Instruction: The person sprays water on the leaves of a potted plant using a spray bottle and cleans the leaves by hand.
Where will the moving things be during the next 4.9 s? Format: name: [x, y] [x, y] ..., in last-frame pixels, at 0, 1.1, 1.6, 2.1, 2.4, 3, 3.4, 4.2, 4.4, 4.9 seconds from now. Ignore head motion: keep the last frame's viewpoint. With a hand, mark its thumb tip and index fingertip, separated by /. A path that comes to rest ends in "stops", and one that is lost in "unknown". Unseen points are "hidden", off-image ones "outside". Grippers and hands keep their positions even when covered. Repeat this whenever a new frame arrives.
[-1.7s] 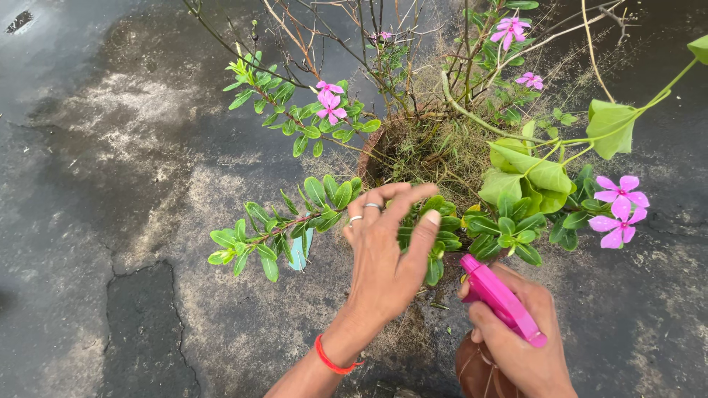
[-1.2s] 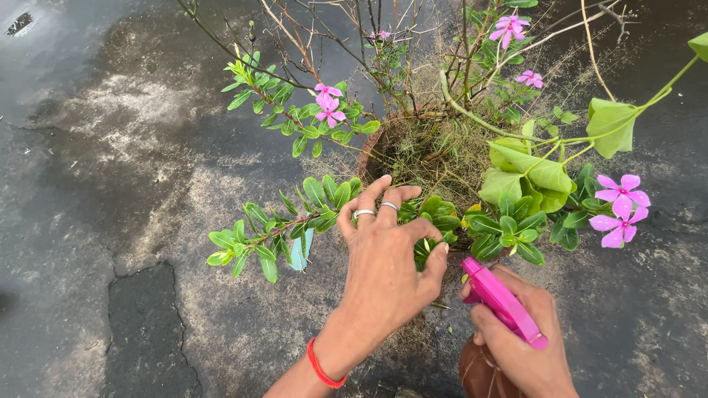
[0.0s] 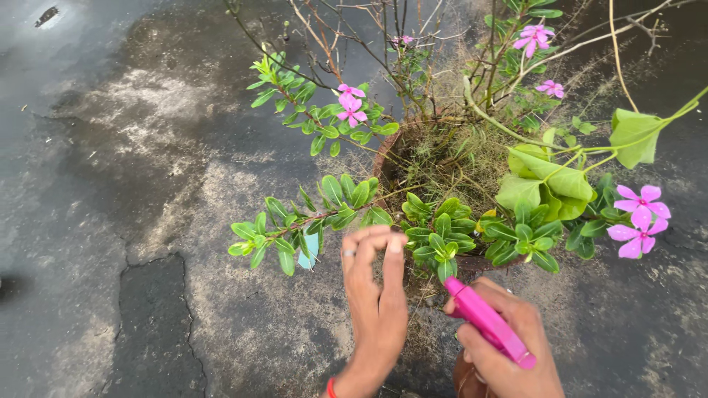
brown spray bottle with pink trigger head: [490, 324] [410, 284] [413, 269] [412, 265] [414, 269] [396, 275] [396, 279] [393, 274] [394, 276] [393, 282]
left hand: [395, 245]/[399, 245] [369, 226]/[368, 218] [376, 210]/[379, 221] [380, 225]/[376, 217] [361, 227]/[355, 222] [350, 232]/[345, 229] [329, 225]/[322, 216] [326, 236]/[327, 223] [326, 247]/[322, 232] [323, 235]/[332, 226]
right hand: [464, 334]/[453, 314] [392, 285]/[390, 286] [395, 271]/[391, 265] [393, 265]/[396, 260] [393, 273]/[393, 266] [377, 278]/[375, 278] [377, 287]/[374, 285] [374, 282]/[373, 279] [374, 283]/[373, 280] [377, 289]/[372, 284]

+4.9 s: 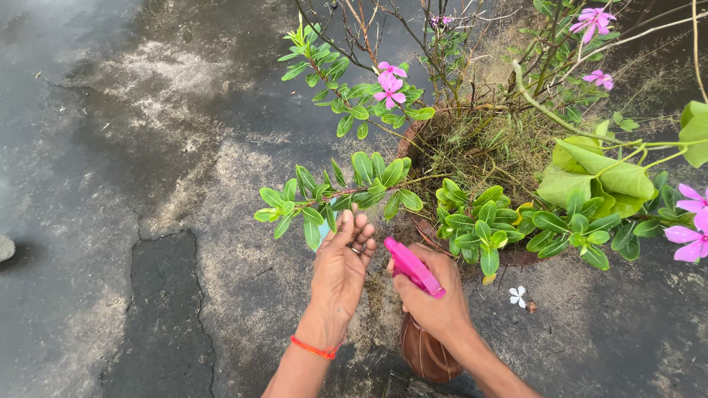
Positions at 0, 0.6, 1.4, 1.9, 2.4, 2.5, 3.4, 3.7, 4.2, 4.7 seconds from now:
brown spray bottle with pink trigger head: [417, 272] [406, 272] [407, 278] [402, 279] [391, 276] [392, 278] [375, 286] [377, 287] [384, 286] [363, 291]
left hand: [345, 219]/[354, 211] [361, 230]/[358, 226] [342, 237]/[335, 235] [332, 234]/[341, 227] [342, 239]/[339, 242] [346, 241]/[341, 244] [313, 243]/[319, 236] [310, 243]/[318, 245] [278, 239]/[283, 222] [298, 245]/[299, 233]
right hand: [400, 278]/[394, 273] [394, 275]/[393, 271] [392, 285]/[390, 276] [387, 289]/[382, 278] [379, 283]/[377, 279] [380, 287]/[378, 280] [366, 290]/[366, 285] [365, 293]/[367, 287] [372, 293]/[370, 289] [354, 298]/[358, 290]

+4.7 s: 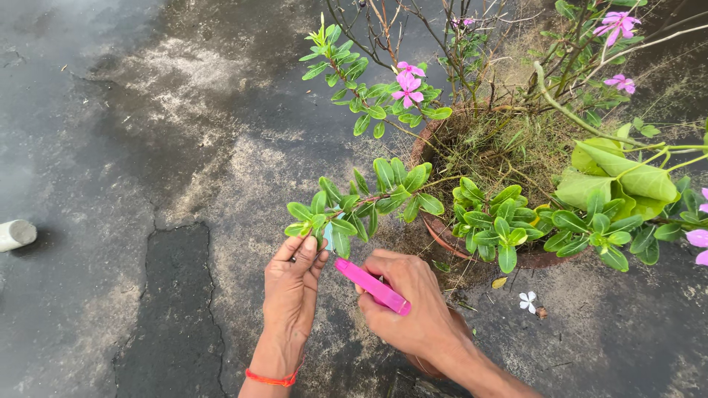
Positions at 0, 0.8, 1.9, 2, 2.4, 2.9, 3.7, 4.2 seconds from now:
brown spray bottle with pink trigger head: [376, 289] [389, 288] [395, 288] [393, 285] [385, 279] [401, 283] [424, 286] [439, 290]
left hand: [311, 241]/[311, 230] [304, 239]/[305, 239] [321, 215]/[326, 225] [323, 223]/[327, 228] [335, 234]/[339, 237] [322, 229]/[335, 254] [328, 232]/[338, 252] [314, 237]/[347, 257]
right hand: [367, 295]/[371, 288] [378, 294]/[376, 287] [381, 294]/[377, 285] [381, 293]/[377, 284] [373, 281]/[375, 278] [389, 291]/[383, 281] [406, 291]/[398, 279] [418, 295]/[411, 282]

